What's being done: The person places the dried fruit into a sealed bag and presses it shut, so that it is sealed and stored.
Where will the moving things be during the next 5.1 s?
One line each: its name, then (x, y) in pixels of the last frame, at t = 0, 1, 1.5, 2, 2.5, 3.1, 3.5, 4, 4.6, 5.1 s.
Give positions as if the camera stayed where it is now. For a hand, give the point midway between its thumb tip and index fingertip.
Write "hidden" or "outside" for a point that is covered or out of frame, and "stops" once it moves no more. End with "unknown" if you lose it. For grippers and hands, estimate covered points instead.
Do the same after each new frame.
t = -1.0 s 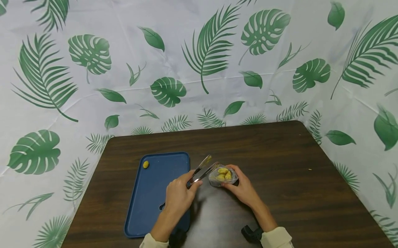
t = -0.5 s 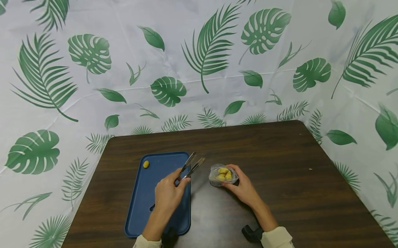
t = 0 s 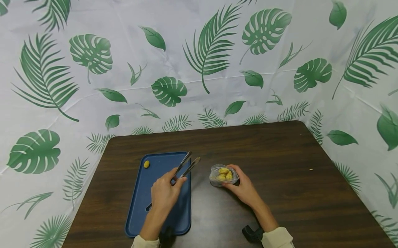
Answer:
metal tongs: (174, 180) (163, 180) (158, 180) (151, 181) (146, 182) (139, 183) (135, 183) (134, 183) stops
left hand: (184, 173) (174, 172) (169, 172) (162, 172) (156, 173) (147, 173) (143, 173) (141, 175) (140, 179) (141, 179)

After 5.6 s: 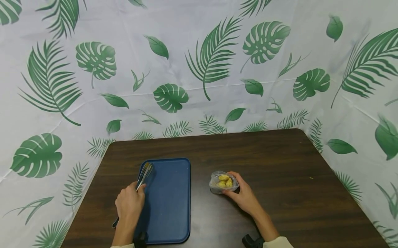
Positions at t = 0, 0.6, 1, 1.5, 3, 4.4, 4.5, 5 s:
metal tongs: (135, 192) (138, 191) (141, 191) (146, 190) (159, 186) (174, 187) (175, 186) (180, 187)
yellow dried fruit piece: (148, 166) (154, 164) (158, 164) (163, 164) (183, 165) (200, 168) (202, 168) (207, 169)
left hand: (142, 183) (147, 182) (149, 182) (155, 181) (170, 180) (185, 182) (187, 182) (192, 183)

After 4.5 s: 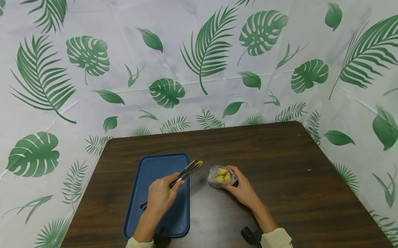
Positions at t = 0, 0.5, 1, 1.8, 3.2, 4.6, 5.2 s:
metal tongs: (173, 183) (178, 183) (183, 183) (190, 184) (180, 184) (158, 181) (147, 183)
yellow dried fruit piece: (200, 163) (205, 164) (211, 166) (219, 170) hidden hidden hidden
left hand: (185, 178) (190, 178) (195, 179) (202, 181) (191, 178) (169, 176) (158, 175)

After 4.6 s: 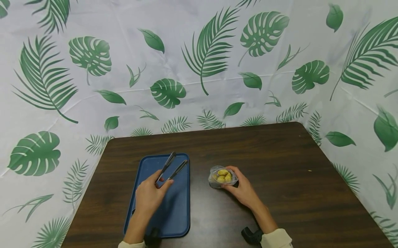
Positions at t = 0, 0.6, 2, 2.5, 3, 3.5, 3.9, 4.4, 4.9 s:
metal tongs: (159, 181) (148, 182) (107, 195) (106, 201) stops
clear zip bag of dried fruit: (223, 177) (223, 177) (222, 177) (222, 177) (222, 179) (222, 180) (218, 183) (216, 182) (213, 178)
left hand: (170, 175) (159, 175) (118, 185) (125, 180) (196, 174) (214, 178) (212, 179) (210, 179) (202, 168)
right hand: (225, 176) (225, 176) (225, 176) (225, 176) (228, 176) (234, 180) (231, 179) (227, 180) (233, 177)

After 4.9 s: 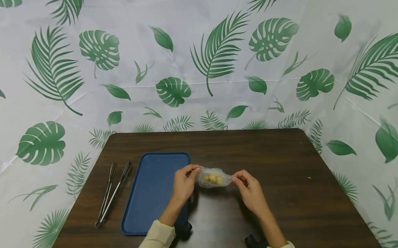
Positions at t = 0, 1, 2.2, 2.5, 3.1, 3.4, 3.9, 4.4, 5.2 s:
clear zip bag of dried fruit: (214, 178) (212, 174) (211, 174) (207, 172) (213, 166) (216, 167) (219, 164) (215, 171) (218, 179)
left hand: (204, 168) (201, 160) (205, 154) (195, 151) (206, 176) (208, 178) (200, 176) (207, 182) (218, 168)
right hand: (234, 179) (223, 183) (226, 179) (222, 173) (229, 164) (233, 165) (245, 163) (237, 164) (239, 174)

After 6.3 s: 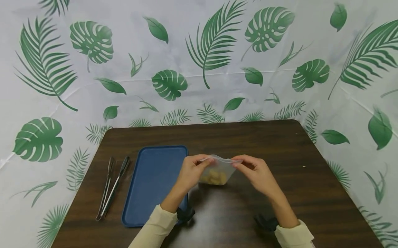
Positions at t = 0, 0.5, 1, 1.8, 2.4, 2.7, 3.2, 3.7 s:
clear zip bag of dried fruit: (218, 171) (214, 179) (214, 187) (215, 190) (215, 191) (213, 191) (213, 208) (208, 184)
left hand: (217, 159) (210, 170) (213, 174) (218, 178) (214, 182) (210, 182) (205, 183) (202, 161)
right hand: (235, 163) (232, 170) (228, 176) (220, 180) (223, 184) (227, 184) (226, 183) (217, 160)

